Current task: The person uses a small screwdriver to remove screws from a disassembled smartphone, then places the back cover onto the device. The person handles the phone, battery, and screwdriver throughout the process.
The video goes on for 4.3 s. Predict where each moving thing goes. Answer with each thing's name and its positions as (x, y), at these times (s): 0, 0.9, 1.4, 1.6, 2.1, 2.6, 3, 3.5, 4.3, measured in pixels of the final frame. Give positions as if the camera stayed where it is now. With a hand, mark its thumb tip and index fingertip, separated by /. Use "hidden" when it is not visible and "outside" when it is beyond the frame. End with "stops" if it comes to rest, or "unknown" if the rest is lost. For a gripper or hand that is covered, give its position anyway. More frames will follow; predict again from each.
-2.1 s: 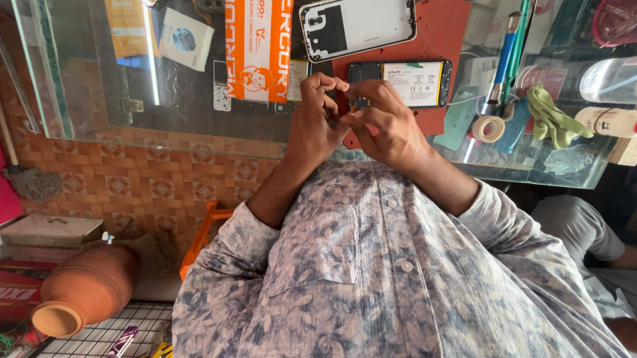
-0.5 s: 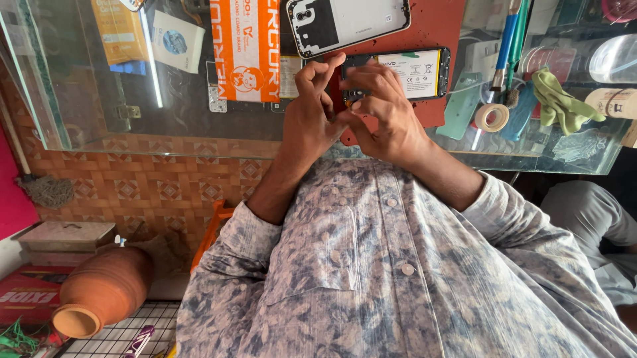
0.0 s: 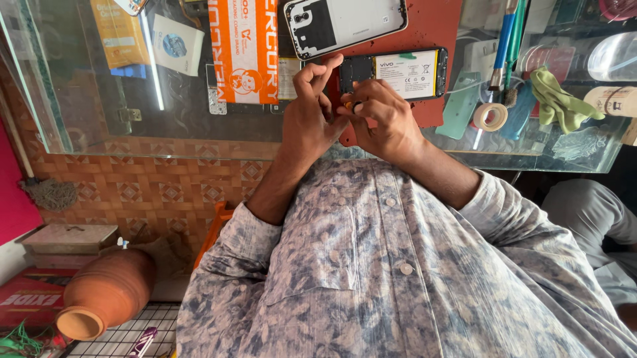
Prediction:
small orange screwdriver: (350, 103) (486, 103) (518, 106) (497, 115) (422, 133) (422, 134) (406, 122) (403, 117) (367, 58)
left hand: (348, 109)/(323, 75) (388, 12)/(384, 17) (383, 12)/(368, 8) (351, 64)/(334, 52) (372, 121)/(351, 107) (374, 126)/(348, 117) (370, 115)/(346, 108) (359, 107)/(326, 103) (346, 76)/(337, 48)
right hand: (347, 110)/(357, 108) (459, 106)/(517, 111) (489, 105)/(562, 120) (468, 107)/(543, 121) (400, 132)/(433, 130) (401, 135)/(445, 127) (395, 122)/(436, 124) (387, 115)/(431, 123) (370, 65)/(386, 56)

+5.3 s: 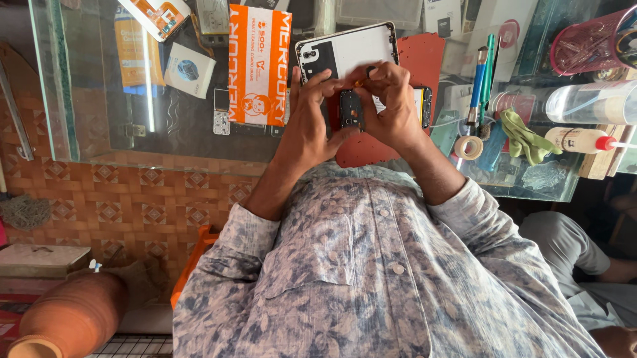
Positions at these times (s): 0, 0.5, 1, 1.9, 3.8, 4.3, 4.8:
black smartphone: (381, 108) (381, 107) (382, 105) (387, 104) (430, 104) (453, 105) (453, 105)
left hand: (359, 130)/(331, 85) (362, 135)/(333, 89) (363, 133)/(332, 93) (359, 131)/(336, 91) (371, 128)/(351, 87) (445, 110)/(438, 84) (496, 86)/(485, 59)
right hand: (359, 88)/(378, 72) (355, 89)/(381, 73) (350, 84)/(371, 75) (354, 89)/(365, 81) (367, 97)/(362, 86) unknown

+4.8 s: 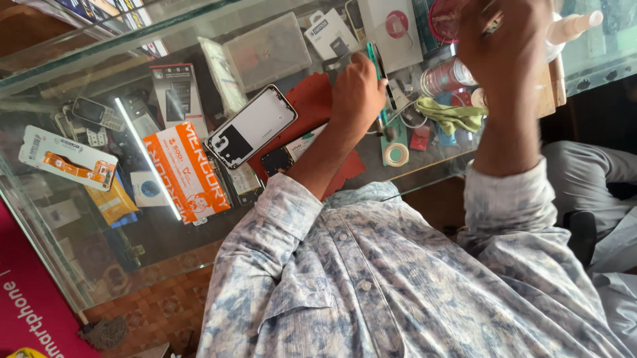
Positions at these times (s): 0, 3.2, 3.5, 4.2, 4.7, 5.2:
white phone back cover: (253, 126) (278, 117) (294, 128) (350, 73) (326, 132) (316, 141)
left hand: (387, 79)/(362, 65) (258, 156)/(229, 124) (250, 143)/(248, 128) (302, 173)/(274, 133) (287, 175)/(253, 138) (292, 177)/(267, 141)
right hand: (455, 23)/(445, 24) (415, 61)/(422, 22) (321, 121)/(298, 104) (361, 110)/(356, 74) (330, 158)/(313, 127) (325, 165)/(302, 145)

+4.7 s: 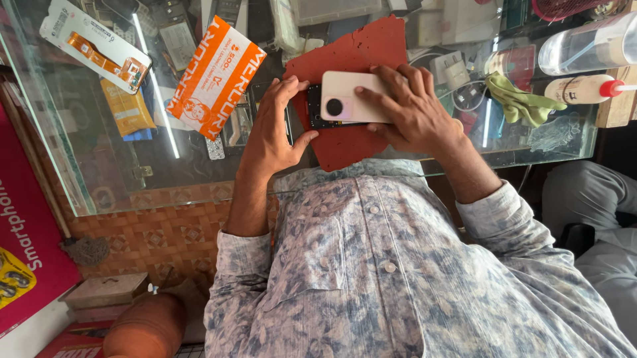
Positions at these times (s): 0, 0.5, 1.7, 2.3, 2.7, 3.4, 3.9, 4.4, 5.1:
black smartphone: (348, 107) (353, 108) (351, 106) (362, 97) (378, 95) (392, 99) (374, 96) (375, 111) (380, 113)
white phone back cover: (366, 97) (353, 105) (351, 104) (361, 95) (377, 93) (390, 96) (373, 88) (374, 110) (378, 112)
left hand: (318, 133)/(295, 81) (322, 137)/(308, 89) (318, 127)/(321, 94) (343, 100)/(349, 86) (380, 107)/(381, 88) (387, 113)/(388, 89) (336, 96)/(336, 81) (358, 115)/(358, 105) (372, 125)/(373, 105)
right hand: (366, 127)/(359, 88) (358, 133)/(341, 104) (370, 132)/(357, 102) (377, 103)/(376, 91) (401, 106)/(405, 86) (411, 111)/(419, 92) (389, 122)/(403, 87) (386, 120)/(388, 106) (402, 123)/(406, 102)

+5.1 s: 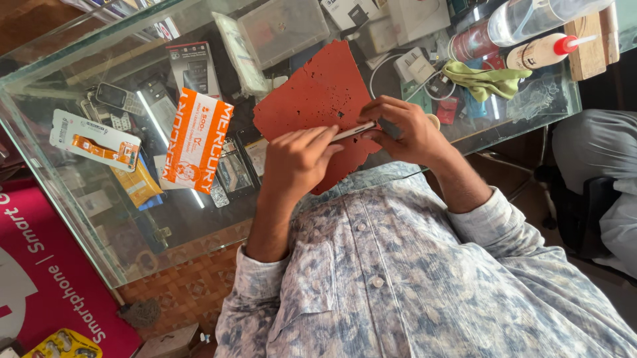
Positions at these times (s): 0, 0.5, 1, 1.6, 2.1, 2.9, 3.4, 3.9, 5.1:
black smartphone: (338, 136) (375, 120) (327, 101) (302, 115) (282, 117) (271, 126) (274, 128) (273, 131) (309, 152)
red work mat: (317, 113) (317, 113) (317, 113) (272, 107) (260, 120) (260, 120) (260, 120) (260, 120) (292, 139)
left hand: (336, 148)/(331, 129) (342, 136)/(339, 126) (308, 119)/(292, 118) (286, 125)/(277, 125) (272, 119)/(254, 103) (295, 135)/(258, 107) (292, 148)/(259, 107) (290, 149)/(259, 111) (278, 125)/(251, 101)
right hand: (365, 137)/(361, 119) (368, 136)/(368, 119) (394, 95)/(394, 71) (338, 126)/(329, 110) (422, 191)/(415, 191) (331, 121)/(336, 108) (343, 129)/(352, 123) (406, 179)/(409, 172) (404, 148)/(407, 139)

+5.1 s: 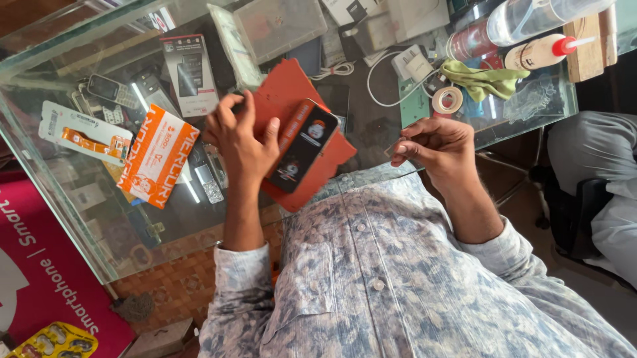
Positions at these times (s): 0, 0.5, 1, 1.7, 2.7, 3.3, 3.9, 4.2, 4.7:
small SIM card tray: (394, 149) (368, 145) (374, 155) (373, 161) (374, 173) (377, 177) (377, 173) (373, 165) (368, 164)
left hand: (277, 119)/(250, 94) (359, 154)/(362, 137) (361, 166)/(360, 153) (363, 174)/(358, 155) (357, 183)/(358, 182) (363, 188)/(367, 186) (358, 182)/(367, 180) (356, 174)/(363, 171) (355, 171)/(357, 170)
right hand: (404, 144)/(407, 135) (384, 147)/(378, 137) (383, 159)/(383, 153) (390, 162)/(398, 157) (391, 185)/(392, 178) (391, 177)/(387, 169) (390, 173)/(389, 169) (386, 165)/(386, 158) (396, 163)/(395, 162)

